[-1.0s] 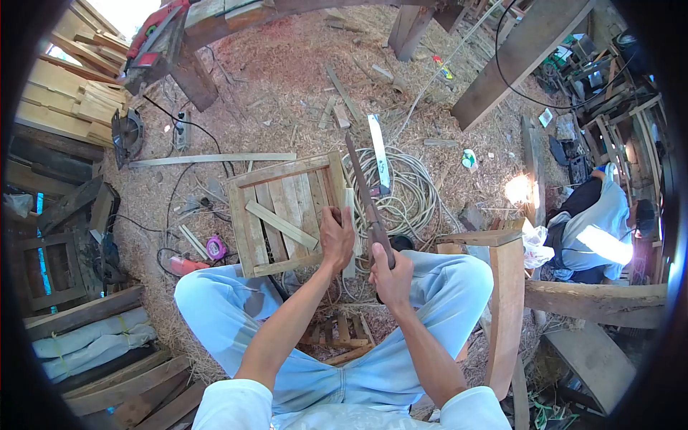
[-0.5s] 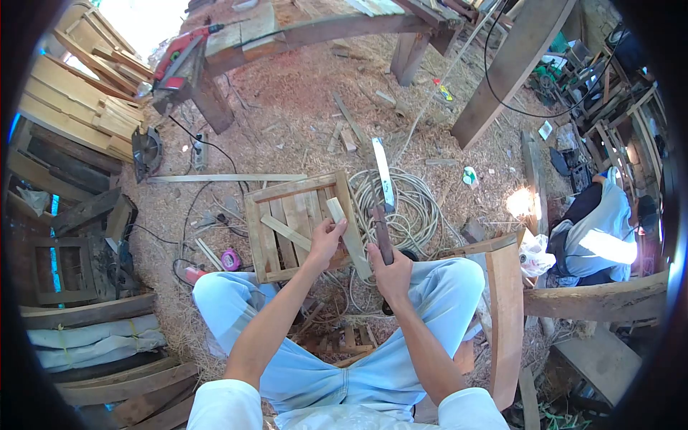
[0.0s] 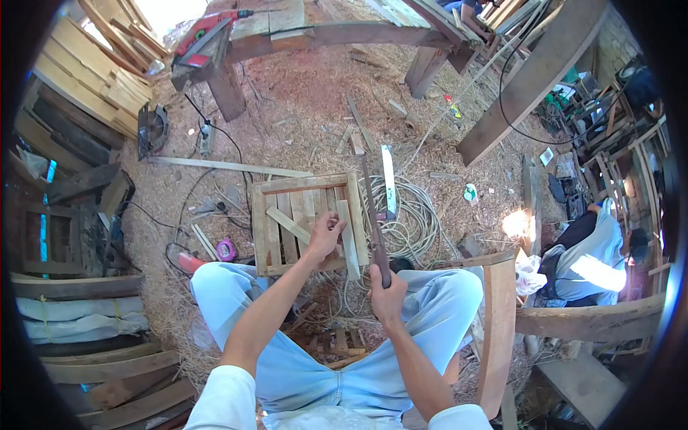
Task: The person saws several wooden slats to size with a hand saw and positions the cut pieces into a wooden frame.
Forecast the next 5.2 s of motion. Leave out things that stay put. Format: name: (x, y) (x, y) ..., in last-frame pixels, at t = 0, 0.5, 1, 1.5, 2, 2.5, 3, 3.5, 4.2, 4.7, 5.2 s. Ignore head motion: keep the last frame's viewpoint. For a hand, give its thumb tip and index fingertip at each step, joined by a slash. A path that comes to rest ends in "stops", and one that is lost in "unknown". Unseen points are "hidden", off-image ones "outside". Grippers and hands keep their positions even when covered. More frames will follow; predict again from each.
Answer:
hand saw with dark brown handle: (375, 224) (362, 210) (359, 208) (355, 211) (349, 205) (342, 165) (347, 203) (343, 195) (354, 153) (359, 183) (338, 200)
short pale wooden slat: (348, 239) (342, 202) (344, 201) (343, 204) (343, 206) (342, 206) (344, 206) (342, 213) (344, 213) (326, 217) (305, 228)
left hand: (343, 216)/(342, 216) (336, 183)/(336, 182) (335, 219)/(340, 193) (337, 216)/(342, 203) (329, 217)/(341, 205) (326, 221)/(336, 212) (328, 220)/(338, 209) (323, 228)/(335, 223) (333, 228)/(341, 212) (325, 208)/(320, 210) (304, 223)/(298, 214)
right hand: (372, 264)/(373, 280) (363, 252)/(364, 269) (358, 246)/(359, 263) (357, 248)/(358, 266) (349, 241)/(351, 261) (342, 186)/(344, 207) (345, 236)/(347, 258) (337, 209)/(340, 226) (353, 187)/(354, 206) (366, 220)/(374, 221) (340, 240)/(351, 238)

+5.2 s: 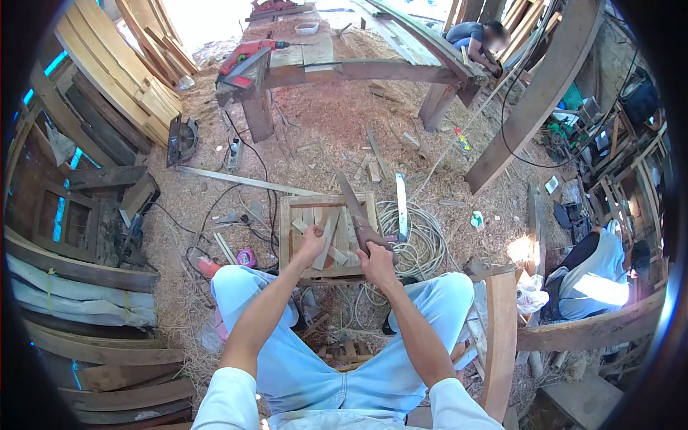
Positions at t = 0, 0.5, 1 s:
hand saw with dark brown handle: (358, 213) (413, 215) (409, 218)
left hand: (325, 234)/(320, 227) (401, 256)/(403, 237) (407, 251)/(410, 243)
right hand: (358, 248)/(367, 247) (422, 233)/(413, 234) (419, 235)/(415, 239)

